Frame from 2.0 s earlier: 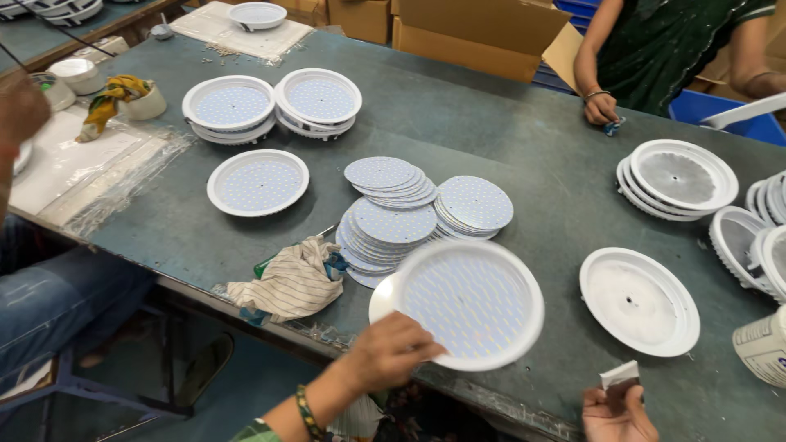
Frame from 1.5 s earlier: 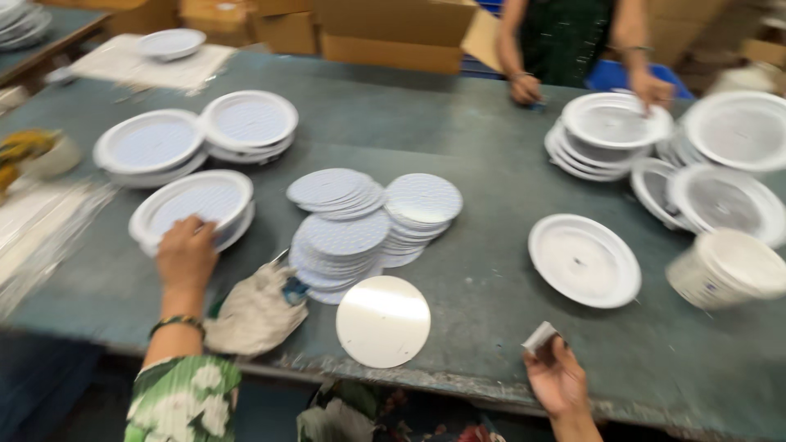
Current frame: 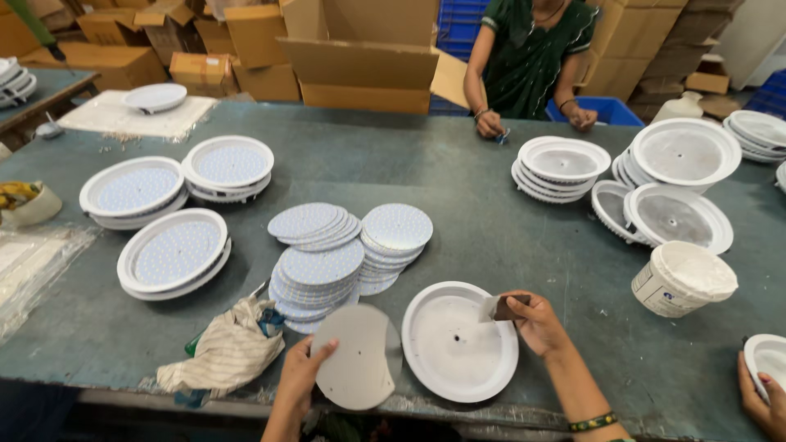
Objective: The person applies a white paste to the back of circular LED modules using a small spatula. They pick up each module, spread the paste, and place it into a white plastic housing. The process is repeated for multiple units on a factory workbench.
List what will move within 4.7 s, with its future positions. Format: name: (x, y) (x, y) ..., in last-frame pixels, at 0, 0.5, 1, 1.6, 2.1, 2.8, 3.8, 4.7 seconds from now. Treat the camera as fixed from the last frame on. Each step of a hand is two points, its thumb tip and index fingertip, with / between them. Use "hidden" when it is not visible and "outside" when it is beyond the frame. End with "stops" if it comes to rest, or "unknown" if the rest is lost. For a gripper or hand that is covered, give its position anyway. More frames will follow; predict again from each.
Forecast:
small paste spatula: (502, 307) (408, 300) (512, 315) (704, 257) (704, 257) (710, 234) (444, 295) (418, 358)
circular LED module: (357, 356) (388, 340) (387, 325) (381, 356) (394, 352) (483, 341) (428, 331) (412, 328)
left hand: (337, 342)/(335, 336) (351, 336)/(365, 309) (348, 331)/(363, 311) (362, 337)/(384, 334) (376, 336)/(397, 335) (432, 328)/(459, 326) (410, 323)/(427, 298) (375, 299)/(424, 296)
right hand: (511, 299)/(503, 297) (428, 321)/(418, 300) (527, 332)/(519, 326) (701, 258)/(700, 251) (696, 251)/(693, 248) (725, 226)/(716, 224) (473, 301)/(466, 289) (442, 370)/(429, 361)

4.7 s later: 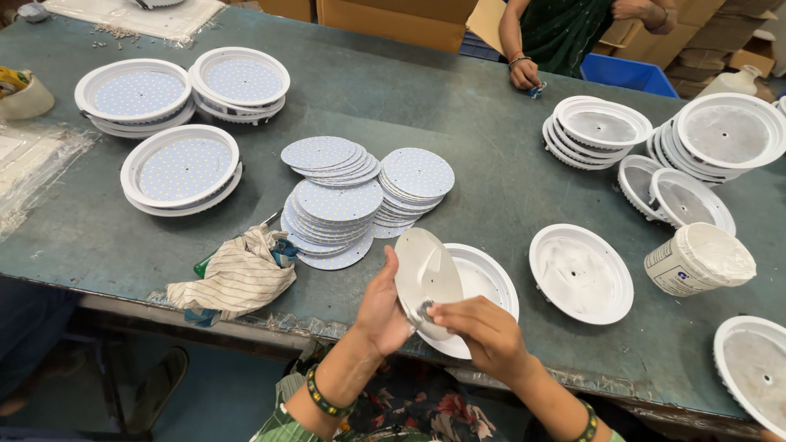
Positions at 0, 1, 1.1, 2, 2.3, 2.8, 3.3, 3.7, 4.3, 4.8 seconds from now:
small paste spatula: (429, 311) (439, 337) (468, 295) (442, 312) (466, 281) (446, 290) (443, 287) (457, 327) (462, 305) (547, 307)
circular LED module: (429, 281) (418, 285) (422, 289) (421, 273) (423, 281) (434, 281) (434, 284) (427, 279) (425, 267) (477, 254)
left hand: (386, 248)/(437, 251) (373, 257)/(421, 254) (380, 259)/(425, 258) (393, 266)/(395, 236) (386, 266)/(417, 248) (399, 260)/(418, 237) (401, 265)/(416, 241) (390, 260)/(413, 241) (395, 254)/(402, 230) (470, 291)/(481, 256)
right hand: (450, 325)/(440, 315) (469, 339)/(453, 329) (481, 301)/(473, 290) (456, 323)/(450, 307) (477, 287)/(469, 277) (472, 296)/(465, 284) (462, 294)/(457, 284) (468, 331)/(459, 319) (464, 304)/(461, 294) (570, 305)/(567, 298)

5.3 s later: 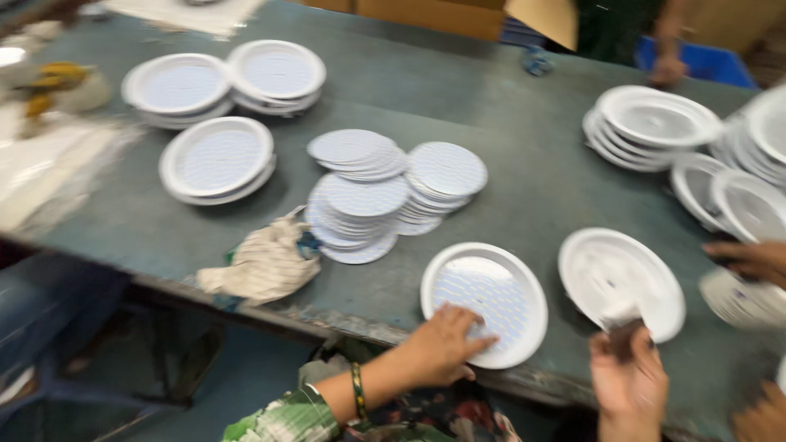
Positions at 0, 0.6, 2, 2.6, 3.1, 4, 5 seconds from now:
small paste spatula: (621, 331) (575, 317) (544, 326) (538, 334) (532, 330) (527, 327) (517, 322)
circular LED module: (481, 301) (268, 164) (219, 157) hidden hidden hidden hidden
white plastic housing: (484, 304) (266, 164) (217, 156) hidden hidden hidden hidden
circular LED module: (346, 146) (346, 146) (367, 162) (354, 147) (374, 197) (368, 201) (247, 207)
left hand: (473, 369)/(493, 341) (269, 211)/(276, 210) (372, 199)/(373, 179) (349, 160)/(352, 158) (358, 219)/(365, 211) (355, 233)/(371, 218) (229, 222)/(234, 212)
right hand: (649, 330)/(647, 322) (595, 317)/(595, 302) (567, 331)/(562, 325) (560, 338)/(555, 332) (554, 334)/(548, 330) (549, 331)/(545, 325) (537, 324)/(530, 319)

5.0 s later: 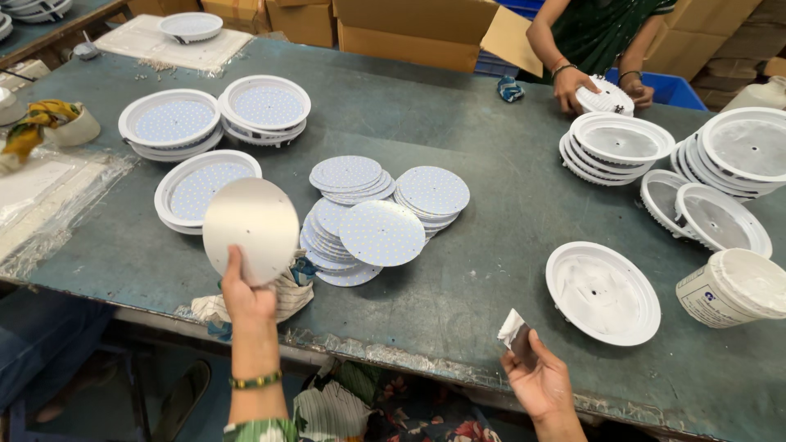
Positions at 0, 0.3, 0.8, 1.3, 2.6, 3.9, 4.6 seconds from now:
small paste spatula: (516, 335) (513, 315) (425, 322) (474, 301) (449, 309) (448, 361) (423, 277)
circular LED module: (250, 231) (419, 311) (442, 327) (435, 326) (428, 328) (432, 328) (419, 317)
left hand: (231, 247)/(235, 237) (378, 305)/(398, 297) (400, 319)/(428, 304) (405, 317)/(417, 284) (418, 315)/(420, 279) (374, 292)/(413, 277) (379, 303)/(394, 267)
right hand: (536, 336)/(529, 331) (545, 320)/(531, 308) (436, 352)/(423, 331) (475, 307)/(472, 290) (439, 305)/(439, 290) (468, 378)/(458, 372) (440, 288)/(434, 275)

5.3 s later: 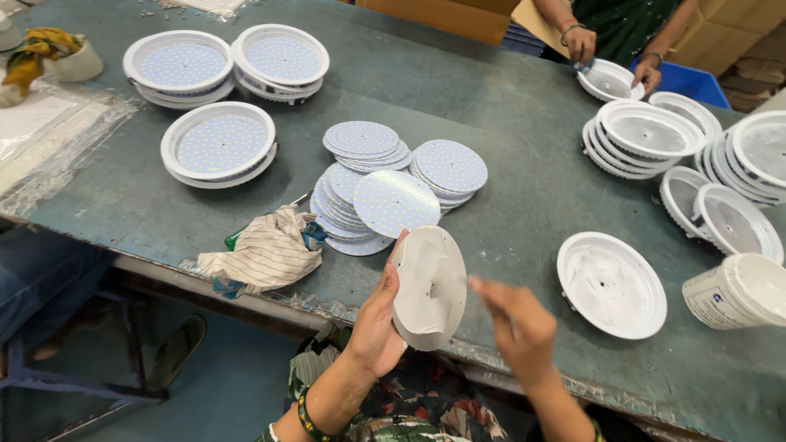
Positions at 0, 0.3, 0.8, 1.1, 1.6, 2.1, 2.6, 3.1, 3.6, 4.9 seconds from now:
small paste spatula: (470, 282) (462, 266) (449, 320) (468, 272) (460, 292) (443, 336) (465, 282) (491, 287) (477, 268) (488, 322)
circular LED module: (430, 287) (436, 294) (428, 280) (440, 287) (447, 285) (433, 271) (442, 269) (443, 273) (451, 285) (454, 276)
left hand: (390, 266)/(410, 234) (394, 269)/(417, 240) (395, 266)/(404, 234) (407, 270)/(420, 239) (415, 272)/(427, 237) (396, 257)/(407, 224) (405, 255)/(417, 222) (409, 258)/(419, 229) (415, 270)/(427, 235) (415, 258)/(431, 230)
right hand: (485, 301)/(472, 286) (478, 284)/(468, 273) (462, 340)/(457, 326) (491, 288)/(479, 271) (480, 310)/(472, 296) (467, 355)/(460, 338) (486, 296)/(476, 281) (501, 300)/(495, 285) (490, 284)/(483, 271) (499, 336)/(488, 319)

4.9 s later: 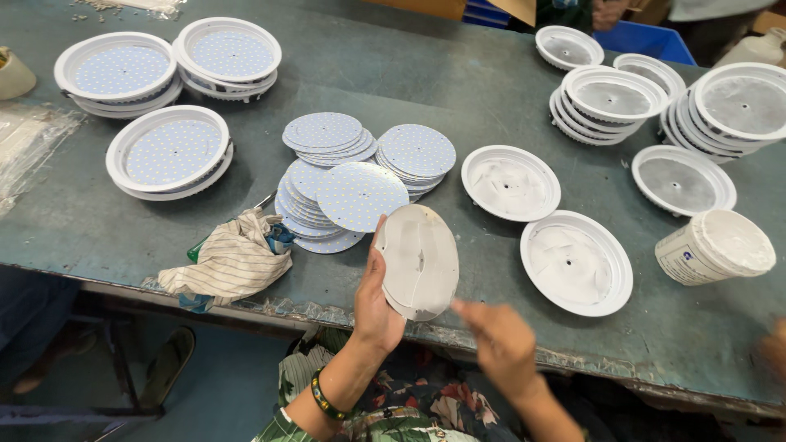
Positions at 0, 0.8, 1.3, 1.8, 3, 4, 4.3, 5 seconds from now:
small paste spatula: (456, 303) (456, 256) (442, 268) (436, 288) (615, 369) (642, 317) (591, 290) (546, 290)
circular LED module: (416, 262) (427, 267) (422, 265) (414, 264) (578, 251) (467, 300) (210, 139) (124, 130)
white plastic housing: (576, 263) (576, 263) (576, 263) (576, 263) (576, 263) (468, 300) (213, 139) (124, 130)
left hand: (373, 248)/(389, 217) (389, 250)/(403, 221) (391, 253)/(403, 220) (386, 247)/(396, 219) (588, 295)/(613, 281) (415, 334)/(431, 325) (200, 202)/(206, 187) (171, 180)/(231, 152)
right hand: (468, 315)/(455, 301) (472, 267)/(460, 255) (467, 277)/(458, 264) (533, 303)/(526, 292) (755, 323)/(730, 295) (638, 292)/(625, 283) (610, 298)/(598, 287) (564, 291)/(560, 283)

